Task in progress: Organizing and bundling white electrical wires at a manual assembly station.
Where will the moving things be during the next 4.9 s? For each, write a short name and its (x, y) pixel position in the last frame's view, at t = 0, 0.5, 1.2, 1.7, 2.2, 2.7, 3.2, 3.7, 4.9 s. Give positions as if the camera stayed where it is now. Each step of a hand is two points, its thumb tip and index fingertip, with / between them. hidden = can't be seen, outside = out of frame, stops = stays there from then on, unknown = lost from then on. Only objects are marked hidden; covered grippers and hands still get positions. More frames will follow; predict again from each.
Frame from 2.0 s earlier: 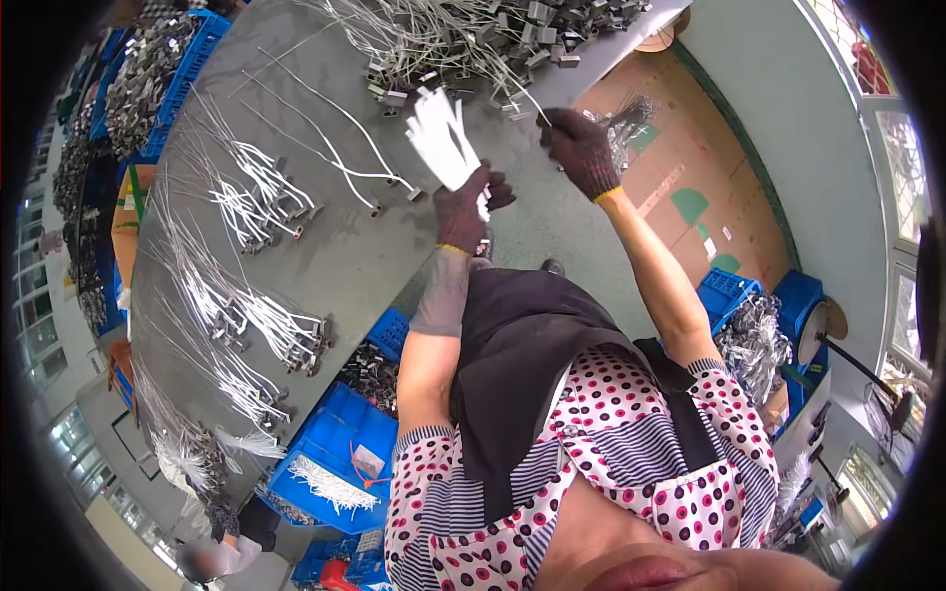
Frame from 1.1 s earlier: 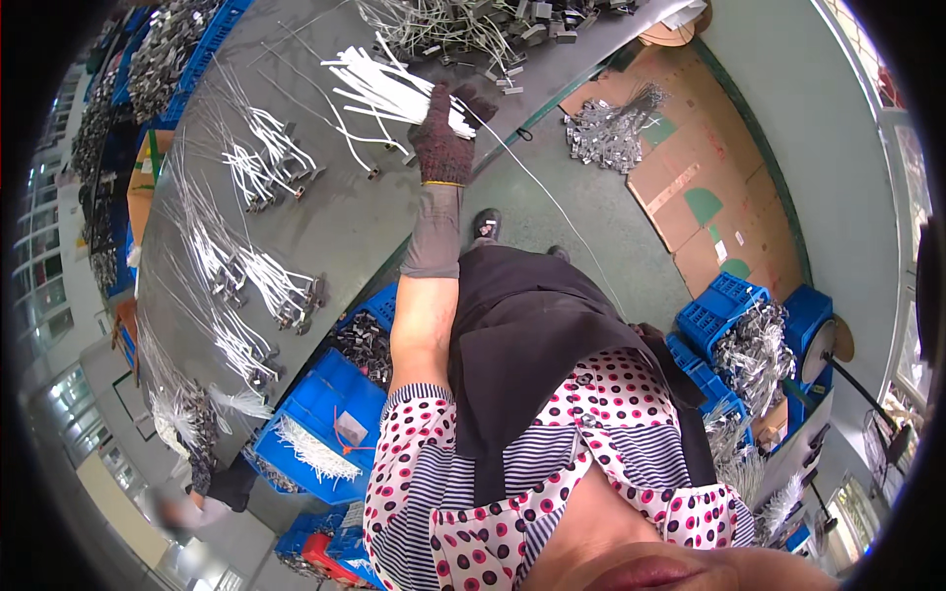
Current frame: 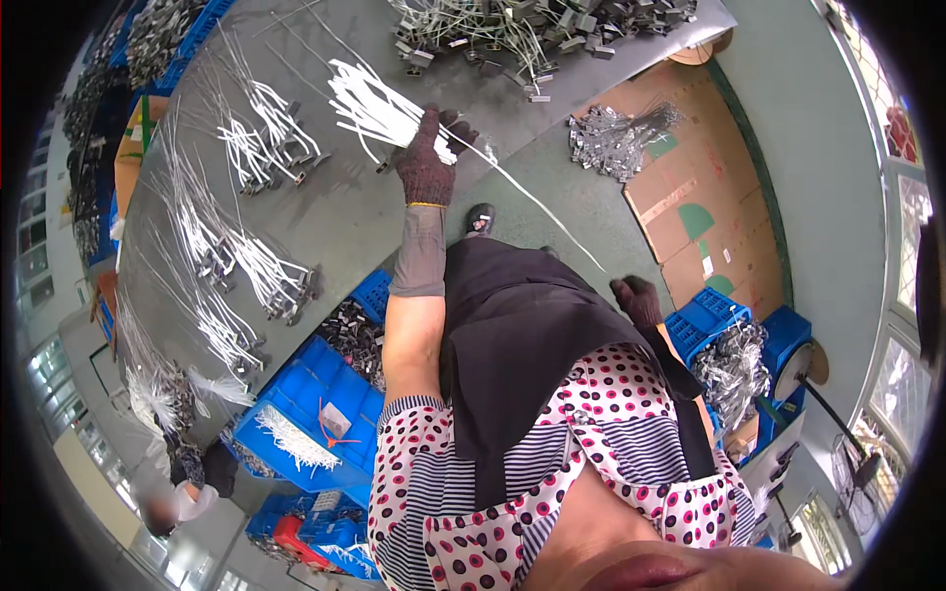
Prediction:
bundle of white sleeves: (387, 112) (467, 96) (462, 100) (515, 106) (421, 92) (494, 134) (449, 98) (406, 90) (491, 34)
wire with metal connector: (520, 188) (400, 79) (390, 86) stops
wire with metal connector: hidden hidden (550, 50) (586, 199) (572, 218) (483, 104) (400, 63) hidden (419, 78)
left hand: (429, 116)/(433, 112) (502, 147)/(512, 125) (496, 129)/(499, 121) (552, 133)/(556, 130) (480, 106)/(481, 100) (523, 159)/(530, 156) (475, 123)/(478, 127) (422, 113)/(416, 127) (548, 59)/(533, 52)
right hand: (615, 281)/(619, 292) (505, 76)/(515, 85) (574, 89)/(576, 81) (620, 322)/(615, 325) (632, 334)/(632, 337) (576, 223)/(578, 228) (494, 126)/(495, 133) (542, 74)/(553, 67) (569, 114)/(566, 117)

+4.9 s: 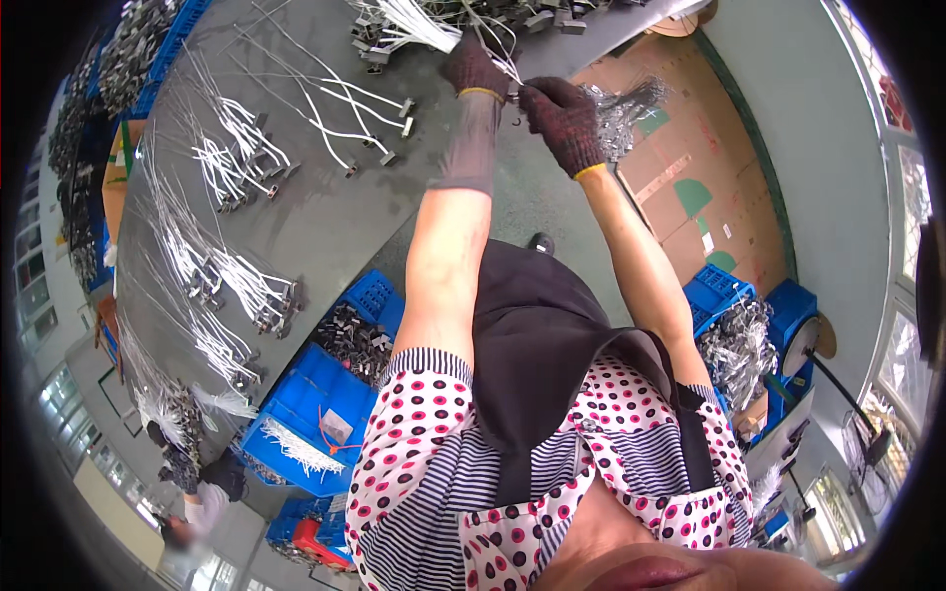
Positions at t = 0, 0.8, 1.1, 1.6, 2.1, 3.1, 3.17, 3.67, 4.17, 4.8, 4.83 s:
bundle of white sleeves: (426, 30) (481, 142) (466, 122) (372, 141) (430, 156) (347, 127) (368, 125) (406, 129) (397, 141) (431, 107) (422, 105)
wire with metal connector: (500, 47) (528, 179) (568, 240) (562, 244) (483, 186) hidden hidden (319, 104) stops
wire with metal connector: hidden hidden hidden hidden hidden hidden hidden hidden (440, 40) (536, 192) (535, 192)
left hand: (492, 43)/(475, 39) (516, 167)/(518, 165) (506, 143)/(516, 141) (429, 136)/(433, 126) (482, 174)/(488, 172) (388, 137)/(395, 142) (414, 135)/(425, 134) (452, 148)/(456, 149) (451, 153)/(455, 138) (487, 118)/(495, 115) (478, 116)/(485, 112)
right hand: (518, 101)/(518, 104) (610, 287)/(616, 289) (634, 335)/(638, 340) (651, 324)/(652, 328) (595, 243)/(595, 243) (477, 95)/(488, 84) (479, 90)/(490, 79) (487, 104)/(487, 86) (472, 62)/(477, 51) (620, 313)/(619, 315) (623, 318)/(622, 320)

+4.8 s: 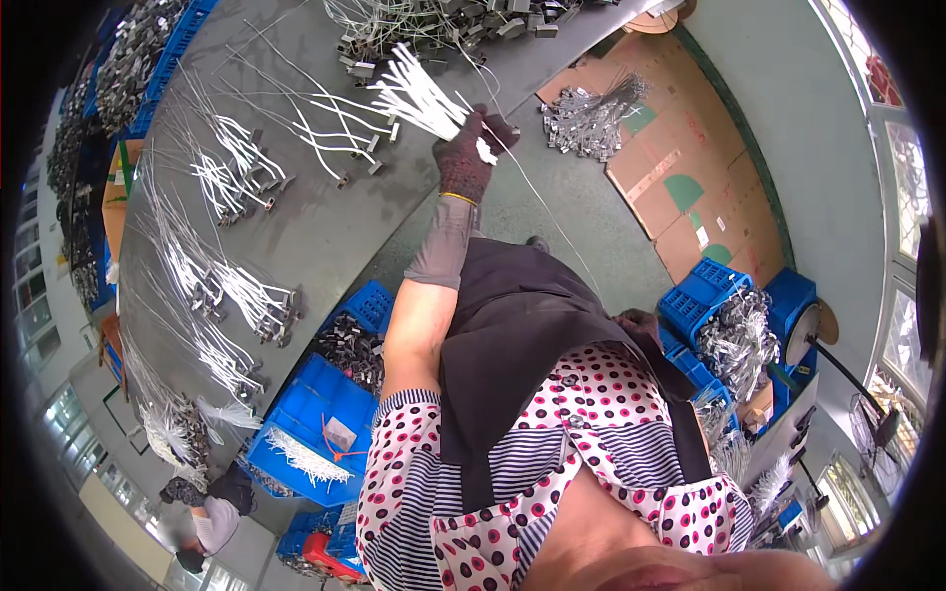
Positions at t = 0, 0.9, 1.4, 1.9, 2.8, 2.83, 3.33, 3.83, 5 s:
bundle of white sleeves: (429, 102) (437, 136) (418, 110) (310, 117) (404, 120) (405, 121) (459, 106) (411, 59) (382, 140)
wire with metal connector: (532, 188) (418, 92) (349, 76) (335, 100) (335, 100) (335, 100) (335, 100) (335, 100) hidden
wire with metal connector: hidden hidden hidden hidden (454, 62) (455, 66) (482, 72) (503, 111) (544, 218)
left hand: (480, 114)/(487, 111) (487, 151)/(497, 149) (454, 131)/(452, 125) (351, 126)/(353, 130) (451, 129)/(453, 127) (450, 127)/(452, 126) (506, 125)/(507, 122) (454, 75)/(457, 81) (428, 137)/(439, 128)
right hand: (616, 318)/(615, 321) (529, 194)/(531, 199) (455, 102)/(446, 128) (492, 100)/(510, 98) (482, 98)/(492, 88) (480, 99)/(491, 92) (514, 90)/(515, 84) (555, 195)/(547, 183) (635, 310)/(632, 298)

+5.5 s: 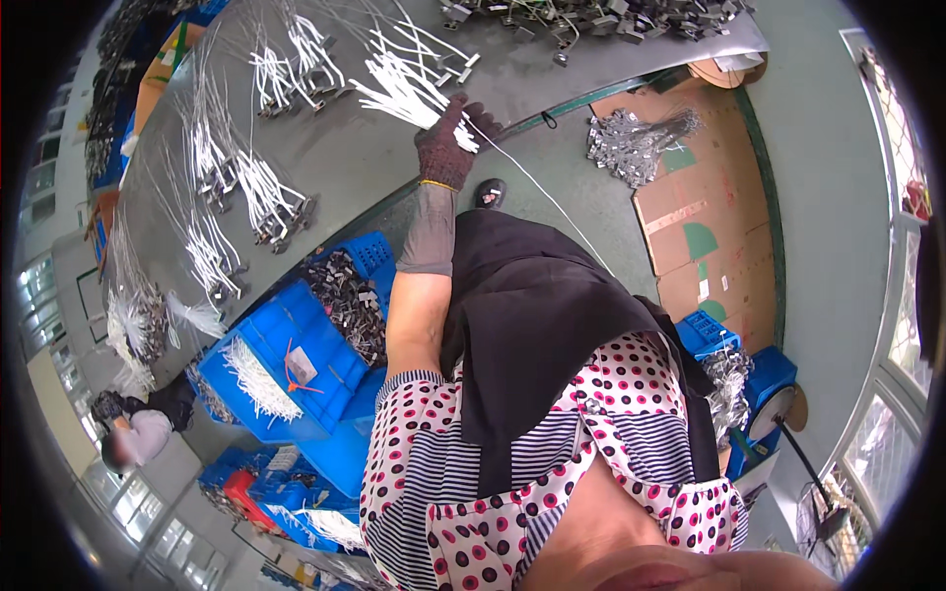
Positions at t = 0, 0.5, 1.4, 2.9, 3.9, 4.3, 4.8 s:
bundle of white sleeves: (414, 99) (500, 103) (434, 50) (514, 60) (416, 91) (475, 92) (433, 75)
wire with metal connector: (550, 199) (570, 185) (478, 89) hidden hidden hidden hidden
wire with metal connector: hidden hidden hidden (577, 188) (545, 198) (502, 112) (452, 35)
left hand: (461, 102)/(466, 101) (537, 144)/(540, 133) (477, 71)/(479, 73) (558, 90)/(563, 91) (460, 96)/(469, 92) (514, 118)/(526, 117) (486, 85)/(501, 79)
right hand: (632, 295)/(629, 285) (614, 247)/(609, 241) (551, 164)/(547, 152) (614, 327)/(608, 329) (646, 315)/(640, 319) (586, 199)/(577, 212) (531, 149)/(522, 166)

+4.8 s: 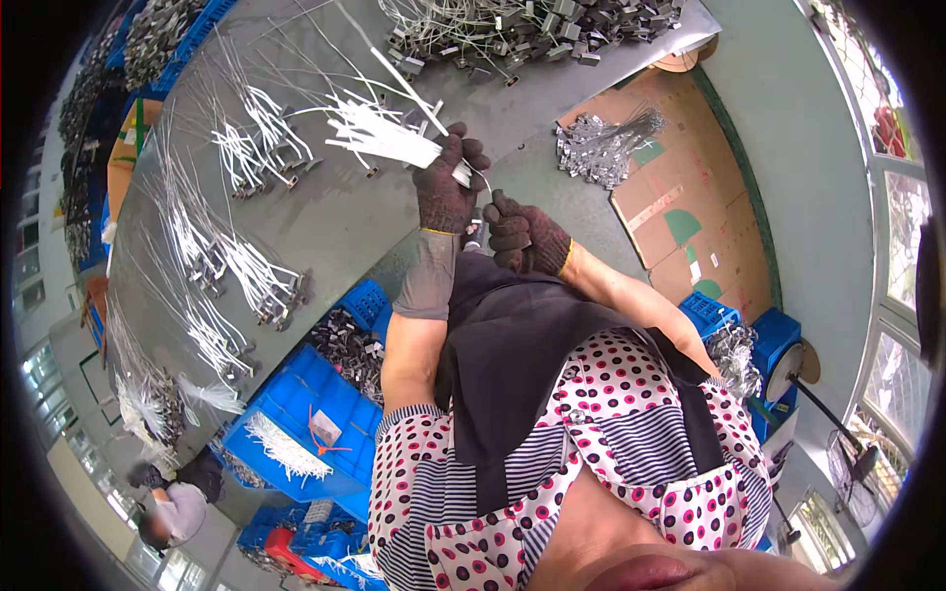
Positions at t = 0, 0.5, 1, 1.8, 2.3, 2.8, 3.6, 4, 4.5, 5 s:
bundle of white sleeves: (396, 139) (403, 124) (430, 110) (419, 220) (407, 120) (451, 112) (367, 117) (437, 128) (435, 128) (368, 91)
wire with metal connector: hidden hidden hidden hidden (486, 86) (530, 184) (517, 194) (432, 121) (378, 82) (355, 81)
left hand: (450, 139)/(463, 129) (459, 141)/(469, 130) (463, 150)/(465, 134) (434, 263)/(446, 261) (451, 168)/(448, 159) (493, 133)/(503, 131) (416, 115)/(424, 112) (472, 148)/(474, 143) (460, 146)/(463, 141) (379, 108)/(381, 104)
right hand: (503, 194)/(498, 215) (514, 193)/(505, 209) (470, 168)/(466, 153) (496, 84)/(498, 65) (516, 135)/(512, 129) (599, 309)/(596, 315) (618, 288)/(618, 295) (543, 196)/(542, 187) (465, 122)/(461, 124) (409, 86)/(411, 86)

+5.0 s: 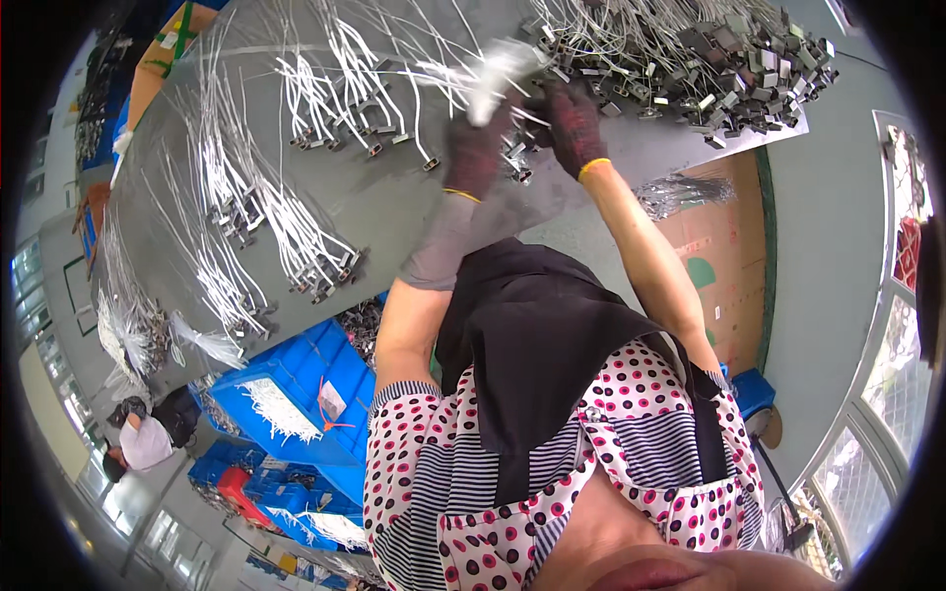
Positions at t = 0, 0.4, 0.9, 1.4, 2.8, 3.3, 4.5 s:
bundle of white sleeves: (492, 83) (353, 86) (325, 104) (441, 100) (523, 94) (568, 136) (555, 130)
wire with metal connector: (470, 62) (507, 81) (507, 81) (507, 81) hidden hidden hidden
wire with metal connector: hidden hidden hidden (643, 89) (608, 212) (538, 65) hidden
left hand: (501, 107)/(500, 102) (388, 97)/(395, 100) (336, 121)/(326, 124) (484, 125)/(483, 129) (575, 122)/(575, 118) (602, 176)/(601, 175) (585, 169)/(585, 169)
right hand: (536, 94)/(533, 92) (564, 90)/(566, 84) (653, 96)/(661, 95) (638, 113)/(647, 103) (642, 343)/(640, 355) (624, 148)/(598, 159) (630, 239)/(627, 229)

